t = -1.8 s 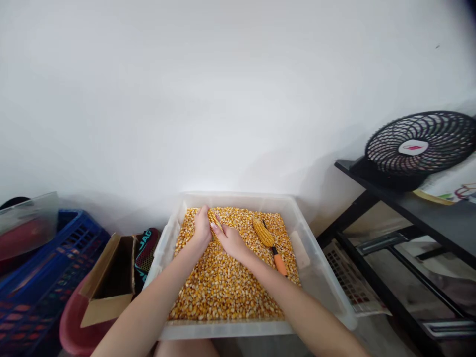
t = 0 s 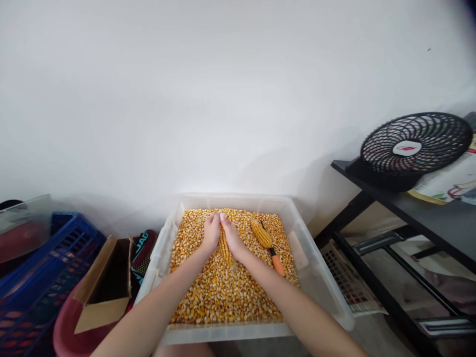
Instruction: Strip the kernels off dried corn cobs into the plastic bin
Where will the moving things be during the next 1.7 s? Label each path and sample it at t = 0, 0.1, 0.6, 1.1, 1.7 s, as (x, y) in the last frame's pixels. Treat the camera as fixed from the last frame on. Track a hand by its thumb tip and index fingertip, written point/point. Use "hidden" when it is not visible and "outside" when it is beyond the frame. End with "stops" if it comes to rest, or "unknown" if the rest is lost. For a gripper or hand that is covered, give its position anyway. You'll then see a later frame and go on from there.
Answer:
right hand: (222, 217)/(212, 218) (221, 219)/(210, 219) (221, 220)/(211, 219) (222, 221)/(211, 229) (225, 219)/(215, 224)

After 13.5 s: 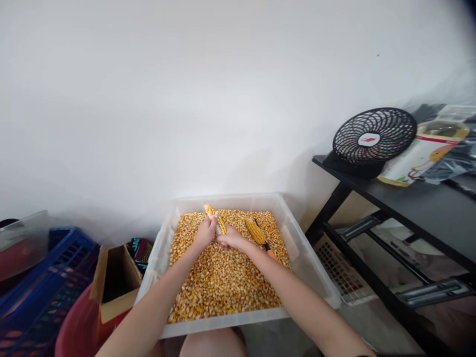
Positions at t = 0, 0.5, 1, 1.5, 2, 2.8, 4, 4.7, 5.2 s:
right hand: (215, 240)/(216, 234) (217, 236)/(218, 232) (220, 238)/(219, 229) (217, 239)/(217, 228) (219, 241)/(221, 234) (217, 241)/(217, 227) (219, 238)/(217, 223) (219, 239)/(219, 215) (216, 239)/(216, 217)

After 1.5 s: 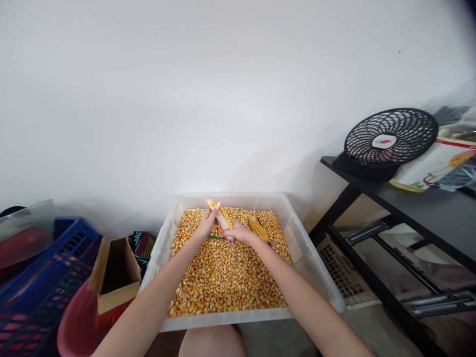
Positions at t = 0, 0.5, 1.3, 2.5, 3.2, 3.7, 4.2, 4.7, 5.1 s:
right hand: (220, 236)/(219, 225) (222, 238)/(223, 231) (220, 238)/(219, 224) (221, 235)/(220, 220) (222, 236)/(222, 212) (218, 236)/(219, 214) (217, 239)/(220, 232) (215, 244)/(216, 244) (216, 243)/(217, 243)

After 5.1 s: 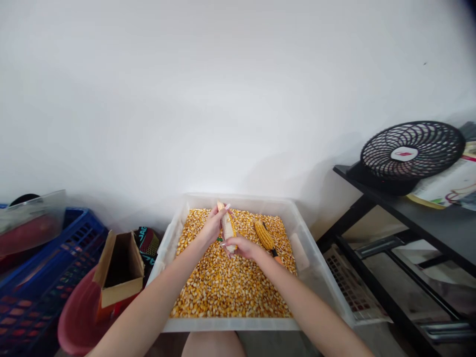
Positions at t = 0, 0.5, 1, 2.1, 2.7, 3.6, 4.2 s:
partly shelled dried corn cob: (227, 225) (224, 225) (227, 225) (228, 225) (229, 224) (231, 222) (229, 214)
right hand: (223, 244)/(223, 244) (220, 244)/(222, 240) (224, 245)/(223, 243) (229, 243)/(227, 244) (230, 242)/(228, 244) (233, 239)/(232, 241) (226, 230)/(231, 225)

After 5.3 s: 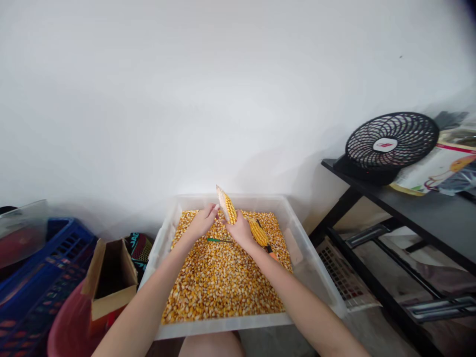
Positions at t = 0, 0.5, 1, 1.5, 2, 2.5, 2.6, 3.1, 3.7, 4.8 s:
partly shelled dried corn cob: (226, 206) (220, 213) (220, 216) stops
right hand: (224, 222)/(231, 217) (217, 236)/(218, 216) (216, 242)/(217, 232) (216, 238)/(215, 219) (218, 237)/(217, 222) (221, 238)/(220, 222) (223, 238)/(220, 224) (221, 237)/(225, 222) stops

